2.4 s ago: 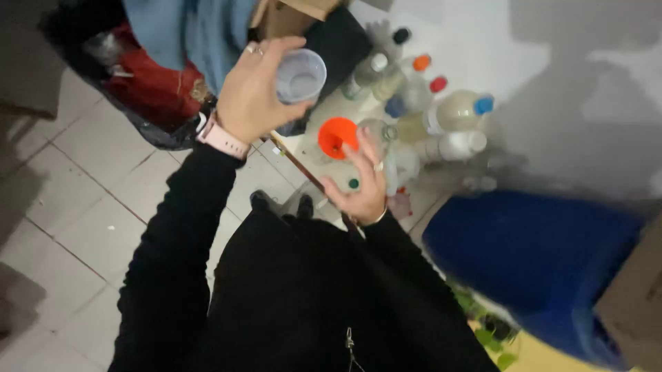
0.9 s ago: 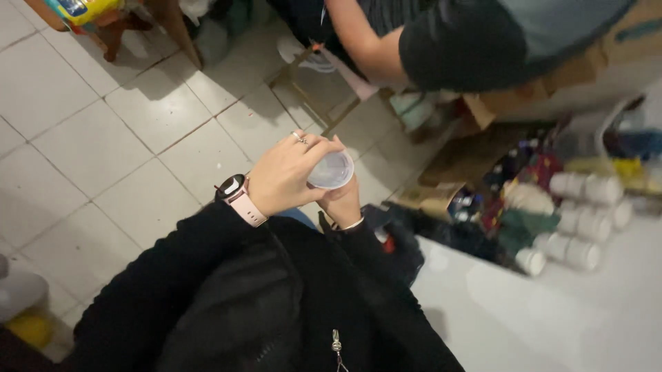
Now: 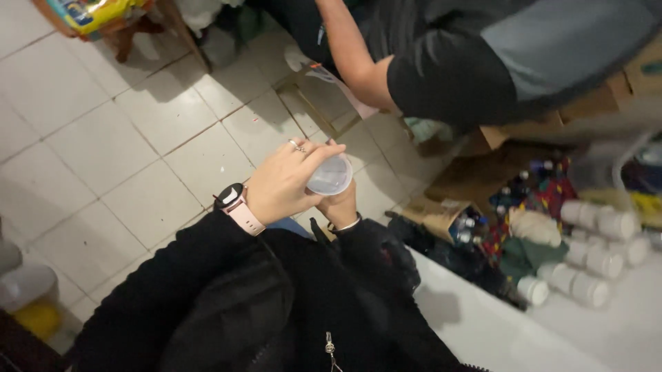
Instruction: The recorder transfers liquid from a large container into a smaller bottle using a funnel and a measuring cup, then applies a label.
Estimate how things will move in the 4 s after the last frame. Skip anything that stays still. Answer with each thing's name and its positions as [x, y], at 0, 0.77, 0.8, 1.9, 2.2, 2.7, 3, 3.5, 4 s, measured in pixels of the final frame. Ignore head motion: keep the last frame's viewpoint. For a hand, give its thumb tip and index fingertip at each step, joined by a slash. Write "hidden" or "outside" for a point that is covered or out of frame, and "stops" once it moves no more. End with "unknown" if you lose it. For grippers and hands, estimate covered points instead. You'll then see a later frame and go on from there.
clear plastic measuring cup: [330, 175] [358, 233] [359, 242] outside outside outside outside outside outside
left hand: [319, 192]/[340, 147] [339, 239]/[397, 216] [339, 244]/[399, 225] outside outside outside stops
right hand: [301, 186]/[329, 143] [343, 217]/[368, 208] [341, 221]/[368, 213] outside outside outside outside outside outside

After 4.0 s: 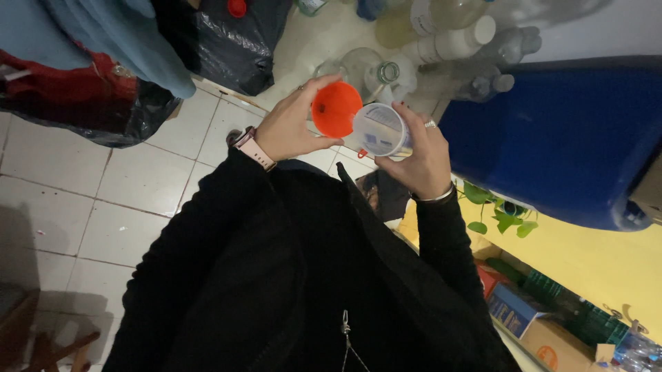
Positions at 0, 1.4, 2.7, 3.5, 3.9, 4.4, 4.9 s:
clear plastic measuring cup: [381, 130] [386, 127] [388, 124] [387, 121] [386, 119] [386, 117] [379, 113]
right hand: [377, 155]/[396, 104] [385, 154]/[400, 101] [392, 153]/[400, 97] [393, 152]/[398, 89] [391, 148]/[398, 88] [395, 145]/[391, 91] [383, 140]/[391, 84]

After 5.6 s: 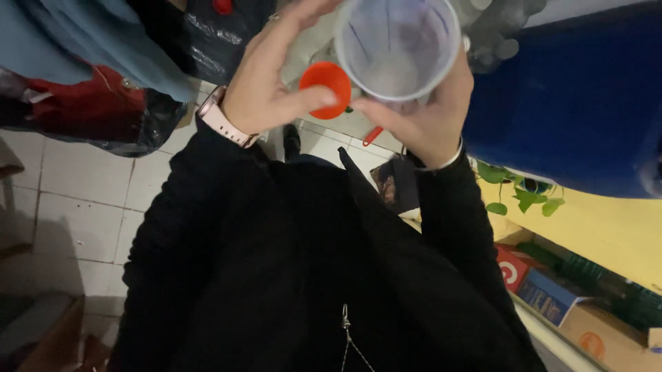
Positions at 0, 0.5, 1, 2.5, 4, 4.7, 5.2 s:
clear plastic measuring cup: [397, 46] outside [239, 2] [268, 17] [262, 15] stops
large clear plastic bottle with green neck ring: [352, 55] [352, 55] [346, 49] outside outside outside outside
left hand: [337, 103]/[319, 2] [303, 50]/outside [266, 44]/outside [278, 55]/outside [282, 55]/outside stops
right hand: [357, 108]/[421, 27] [409, 60]/outside [330, 85]/[357, 36] [480, 26]/outside [494, 12]/outside [521, 2]/outside [519, 1]/outside

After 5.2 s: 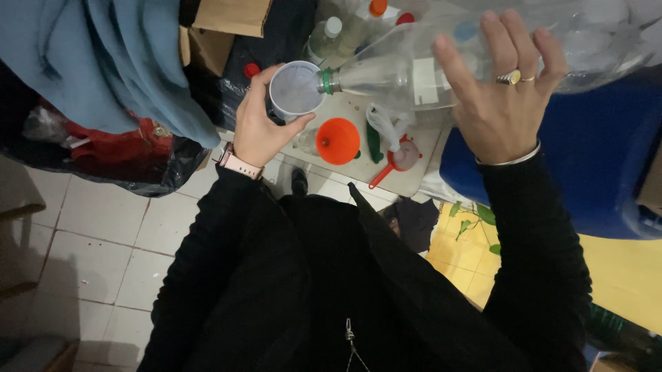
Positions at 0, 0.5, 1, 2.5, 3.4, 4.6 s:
clear plastic measuring cup: [297, 89] [299, 89] [298, 90] [299, 95] [388, 95] [378, 123]
orange funnel on small clear bottle: [337, 141] [337, 141] [337, 141] [337, 141] [337, 141] [332, 119]
large clear plastic bottle with green neck ring: [486, 57] [488, 46] [472, 30] [379, 85] hidden [350, 85]
left hand: [310, 116]/[280, 68] [311, 115]/[283, 69] [312, 116]/[282, 70] [315, 118]/[283, 81] [397, 132]/[364, 76] [341, 148]/[324, 90]
right hand: [488, 77]/[442, 48] [492, 57]/[428, 37] [506, 40]/[415, 27] [360, 113]/[395, 81] [359, 138]/[390, 90] [372, 148]/[389, 111]

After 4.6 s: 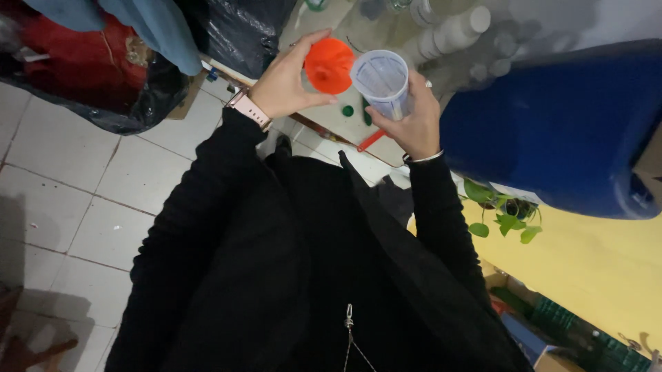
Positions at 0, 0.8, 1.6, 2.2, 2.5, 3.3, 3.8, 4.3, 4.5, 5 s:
right hand: [370, 111]/[399, 71] [368, 113]/[395, 70] [373, 108]/[393, 61] [383, 110]/[396, 57] [388, 109]/[401, 55] [395, 104]/[407, 50] [394, 104]/[406, 51] [395, 104]/[406, 50] [397, 104]/[407, 53] [399, 103]/[406, 47]

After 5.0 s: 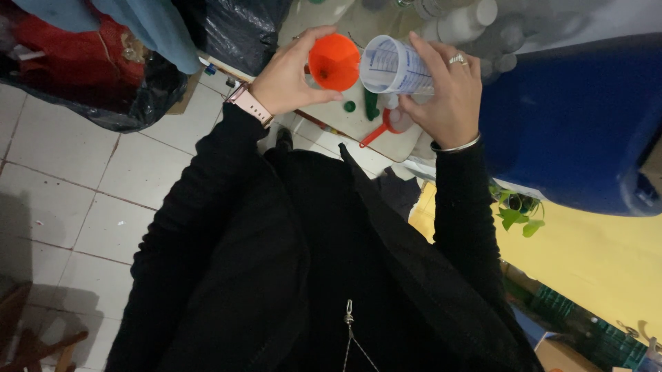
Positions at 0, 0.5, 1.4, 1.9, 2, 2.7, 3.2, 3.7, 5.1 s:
clear plastic measuring cup: [395, 66] [393, 65] [395, 67] [397, 60] [399, 58] [394, 68] [393, 66] [421, 49] [354, 85]
right hand: [404, 94]/[413, 36] [405, 94]/[413, 39] [406, 97]/[414, 39] [379, 100]/[416, 41] [379, 100]/[420, 37] [402, 96]/[408, 38] [406, 93]/[413, 37] [384, 90]/[426, 42] [331, 111]/[363, 77]

